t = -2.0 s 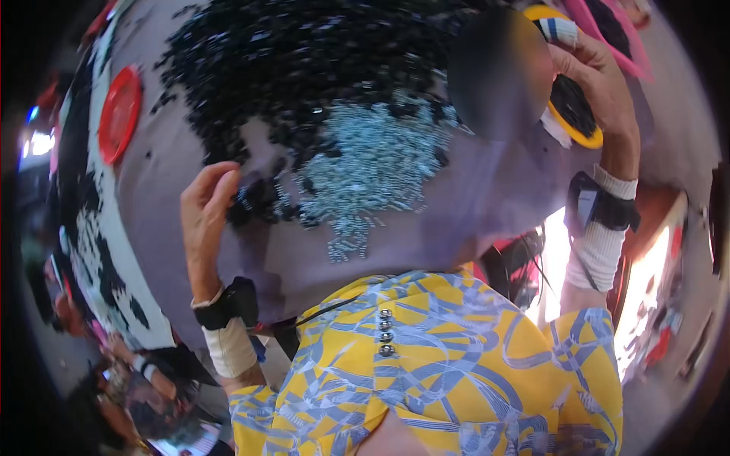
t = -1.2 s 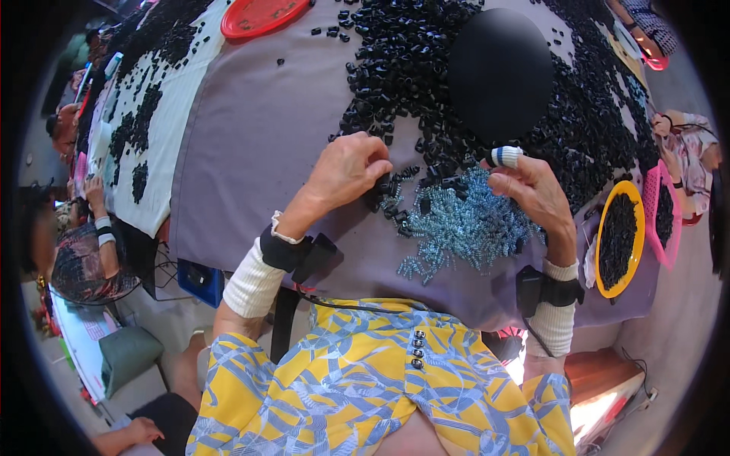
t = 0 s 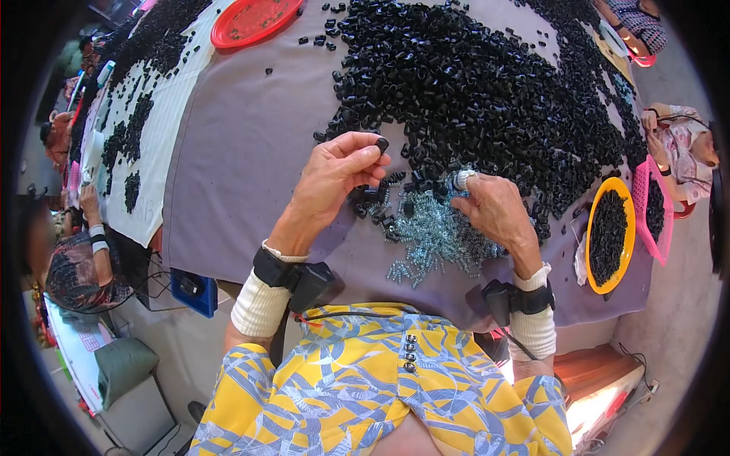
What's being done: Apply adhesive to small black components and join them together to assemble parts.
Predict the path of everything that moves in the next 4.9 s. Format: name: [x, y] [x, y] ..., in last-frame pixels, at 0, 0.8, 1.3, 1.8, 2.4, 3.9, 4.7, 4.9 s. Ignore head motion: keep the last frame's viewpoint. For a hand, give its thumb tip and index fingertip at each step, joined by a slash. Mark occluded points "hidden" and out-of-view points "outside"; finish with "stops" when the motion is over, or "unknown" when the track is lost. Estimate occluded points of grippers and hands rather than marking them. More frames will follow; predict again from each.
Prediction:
small black plastic component: [381, 145] [410, 156] [426, 167] [414, 164] [412, 160] [416, 171] [369, 141] [366, 139]
small black plastic component: hidden [450, 179] [466, 184] [437, 182] [439, 178] [425, 180] [376, 151] [374, 149]
left hand: [372, 148]/[380, 141] [400, 161]/[410, 151] [416, 170]/[424, 158] [405, 167]/[413, 157] [403, 164]/[412, 153] [409, 175]/[419, 162] [358, 147]/[367, 137] unknown
right hand: [458, 203]/[468, 195] [455, 191]/[465, 188] [470, 186]/[466, 184] [441, 190]/[442, 188] [442, 191]/[443, 179] [429, 190]/[443, 186] [648, 281]/[644, 281] [639, 291]/[635, 291]

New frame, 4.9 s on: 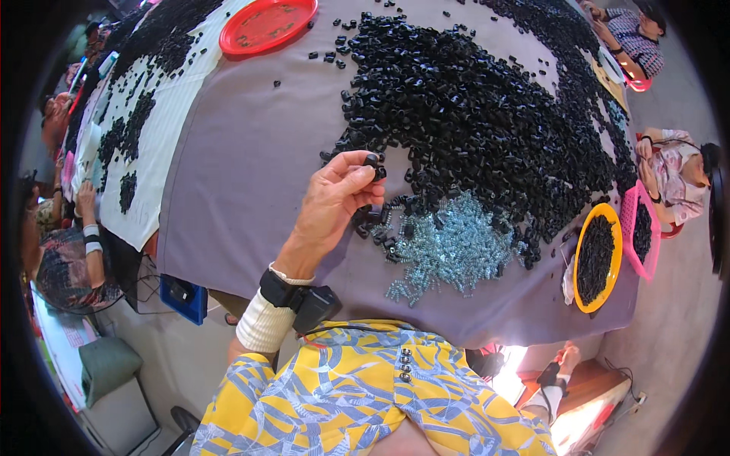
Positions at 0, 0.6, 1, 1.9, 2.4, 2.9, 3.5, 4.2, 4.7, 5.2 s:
round red patterned tray: [268, 25] [268, 25] [268, 25] [268, 25] [268, 25] [268, 25] [268, 23] [251, 41] [253, 167] [316, 163]
right hand: [625, 309]/[621, 310] [596, 339]/[592, 343] [616, 323]/[609, 331] [461, 205]/[459, 191] [327, 307]/[317, 273] [411, 324]/[394, 321] [360, 280]/[344, 274] [346, 297]/[349, 305] [345, 348]/[359, 348] [353, 351]/[365, 352]

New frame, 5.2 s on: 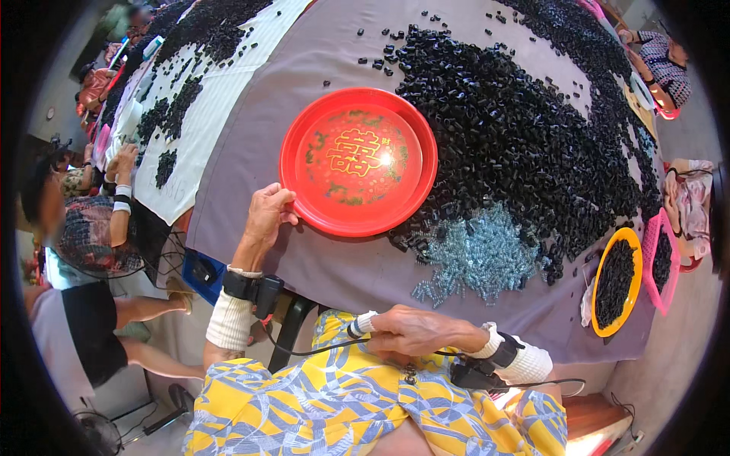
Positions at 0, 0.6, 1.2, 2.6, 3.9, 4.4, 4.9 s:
round red patterned tray: [358, 162] [326, 154] [344, 149] stops
small black plastic component: hidden hidden hidden [465, 198] [427, 181] [420, 178] [410, 176]
left hand: [290, 192]/[292, 194] [264, 187]/[267, 190] [303, 147]/[303, 139] [454, 192]/[457, 199] [416, 179]/[427, 174] [410, 177]/[421, 172] unknown
right hand: [373, 344]/[384, 346] [372, 342]/[383, 339] [378, 341]/[390, 331] [475, 213]/[485, 208] [446, 211]/[445, 201] [477, 178]/[470, 166] [526, 147]/[521, 133]

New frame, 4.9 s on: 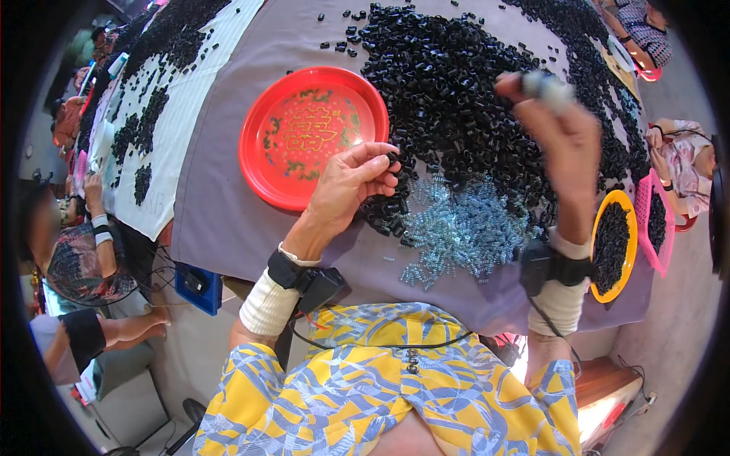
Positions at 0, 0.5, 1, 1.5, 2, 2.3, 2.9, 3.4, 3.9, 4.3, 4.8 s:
small black plastic component: [392, 154] [381, 152] [381, 159] [392, 156] [394, 156] [404, 150] [396, 152] [400, 155] [403, 155] [417, 165] [430, 175]
right hand: [513, 113]/[506, 98] [511, 177]/[503, 162] [552, 156]/[543, 140] [568, 149]/[556, 133] [615, 155]/[599, 139] [499, 166]/[499, 155] [427, 194]/[428, 190] [437, 196]/[439, 194] [415, 193]/[418, 189] [439, 180]/[451, 179] [451, 181]/[459, 180]

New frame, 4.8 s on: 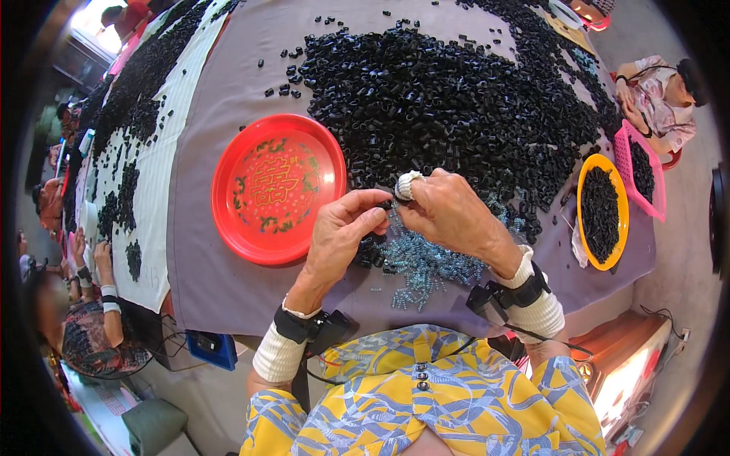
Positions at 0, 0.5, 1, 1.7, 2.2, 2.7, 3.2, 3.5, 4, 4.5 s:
small black plastic component: [384, 205] [390, 210] [382, 200] [365, 191] [368, 182] [398, 181] [401, 183] [398, 185] [401, 189] [401, 190]
small black plastic component: hidden hidden hidden hidden [394, 190] [409, 188] [416, 181] [406, 184] stops
left hand: [381, 210]/[388, 197] [385, 212]/[391, 201] [375, 203]/[383, 189] [354, 196]/[362, 182] [358, 187]/[367, 172] [394, 186]/[392, 170] [392, 189]/[396, 172] [393, 194]/[400, 174] [398, 200]/[403, 178] [397, 201]/[403, 180]
right hand: [405, 207]/[414, 203] [405, 210]/[412, 203] [393, 200]/[395, 187] [390, 209]/[388, 203] [398, 198]/[400, 183] [408, 199]/[412, 180] [427, 186]/[427, 174] [415, 185]/[420, 178] [415, 190]/[419, 183] [416, 197]/[423, 186]

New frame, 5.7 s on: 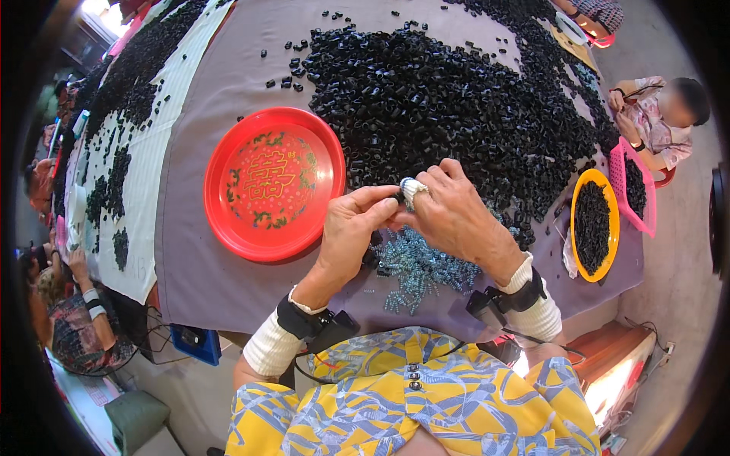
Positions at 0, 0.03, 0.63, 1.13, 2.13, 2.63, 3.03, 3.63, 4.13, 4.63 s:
small black plastic component: [398, 198] [398, 198] [403, 197] [406, 202] [235, 159] stops
small black plastic component: hidden hidden [406, 195] [408, 201] [238, 157] stops
small black plastic component: hidden hidden hidden hidden hidden hidden [372, 181] [346, 182] [356, 193] [405, 194]
left hand: [391, 203]/[399, 191] [390, 201]/[398, 191] [390, 199]/[408, 205] [392, 204]/[408, 207] [279, 182]/[283, 190] [323, 247]/[315, 231] [360, 186]/[365, 168] [334, 180]/[342, 167] [354, 200]/[353, 183] [406, 201]/[404, 187]
right hand: [414, 209]/[419, 203] [410, 209]/[417, 202] [400, 216]/[417, 197] [402, 217]/[418, 206] [416, 199]/[424, 194] [396, 195]/[397, 189] [380, 193]/[387, 185] [382, 224]/[382, 218] [393, 208]/[393, 203] [412, 185]/[406, 170]

